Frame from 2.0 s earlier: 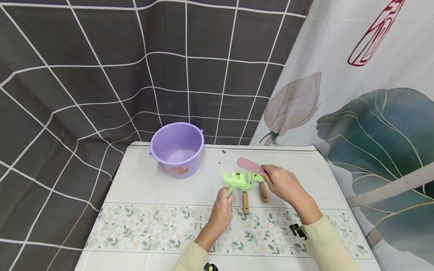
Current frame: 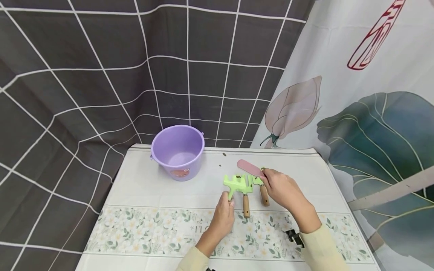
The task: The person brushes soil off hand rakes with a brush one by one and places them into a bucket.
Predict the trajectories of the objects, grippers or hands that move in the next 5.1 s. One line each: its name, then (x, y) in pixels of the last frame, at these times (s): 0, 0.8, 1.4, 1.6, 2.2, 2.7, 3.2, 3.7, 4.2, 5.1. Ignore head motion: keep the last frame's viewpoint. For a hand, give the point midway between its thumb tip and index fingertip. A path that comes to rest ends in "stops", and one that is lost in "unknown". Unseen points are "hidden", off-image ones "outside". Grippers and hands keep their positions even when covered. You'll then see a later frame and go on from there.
pink brush: (255, 171) (252, 181) (266, 182) (269, 185) (276, 187) (281, 192) (281, 194) stops
green hand rake with wooden handle: (230, 196) (231, 196) (226, 192) (222, 188) (208, 180) (190, 170) (172, 158) (173, 154) (173, 152) (178, 152)
left hand: (237, 199) (239, 200) (232, 196) (227, 195) (213, 186) (193, 175) (173, 163) (171, 157) (172, 151) (175, 150)
right hand: (265, 180) (263, 187) (276, 190) (278, 192) (285, 195) (290, 199) (290, 202) stops

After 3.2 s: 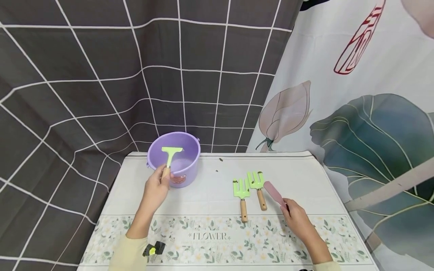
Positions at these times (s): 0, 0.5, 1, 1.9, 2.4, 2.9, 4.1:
green hand rake with wooden handle: (168, 164) (169, 160) (169, 158) (174, 158) (173, 164) (174, 165) (177, 158)
left hand: (169, 169) (167, 163) (169, 157) (171, 156) (173, 157) (175, 159) (177, 152)

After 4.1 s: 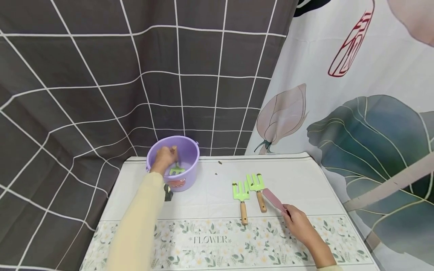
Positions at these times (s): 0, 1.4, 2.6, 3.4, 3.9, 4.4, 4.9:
left hand: (176, 155) (206, 159) (238, 202) (244, 211) (244, 210) (243, 208) (240, 203)

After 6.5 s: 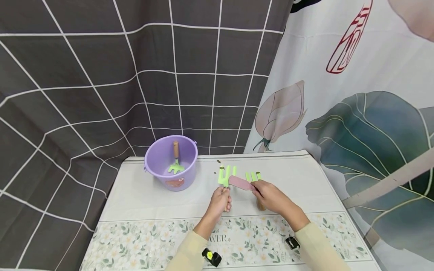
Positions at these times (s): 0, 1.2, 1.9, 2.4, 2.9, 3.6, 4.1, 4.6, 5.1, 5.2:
pink brush: (246, 185) (245, 176) (243, 184) (241, 179) (245, 172) (243, 183) (248, 175) (249, 171) (246, 178) (247, 176)
right hand: (254, 189) (253, 181) (249, 186) (249, 182) (253, 174) (250, 186) (255, 178) (256, 174) (253, 182) (254, 180)

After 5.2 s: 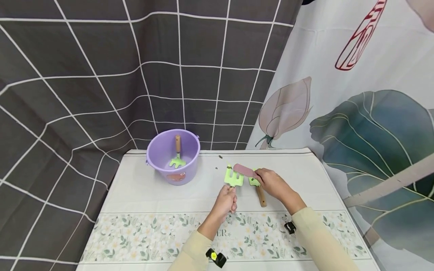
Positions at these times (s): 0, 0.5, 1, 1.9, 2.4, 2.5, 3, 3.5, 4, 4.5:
pink brush: (250, 172) (248, 174) (250, 175) (242, 178) (244, 173) (244, 173) (247, 169) (242, 180) (247, 170) (246, 178)
right hand: (256, 176) (255, 178) (257, 179) (249, 181) (250, 177) (250, 176) (253, 172) (249, 183) (256, 174) (254, 181)

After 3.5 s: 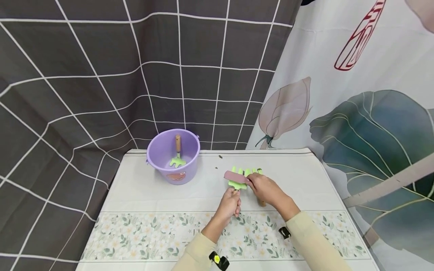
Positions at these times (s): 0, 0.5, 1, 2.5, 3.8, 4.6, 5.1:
pink brush: (241, 179) (246, 169) (245, 177) (262, 173) (255, 177) (248, 182) (252, 172)
right hand: (249, 183) (255, 173) (253, 181) (271, 178) (263, 183) (256, 186) (260, 177)

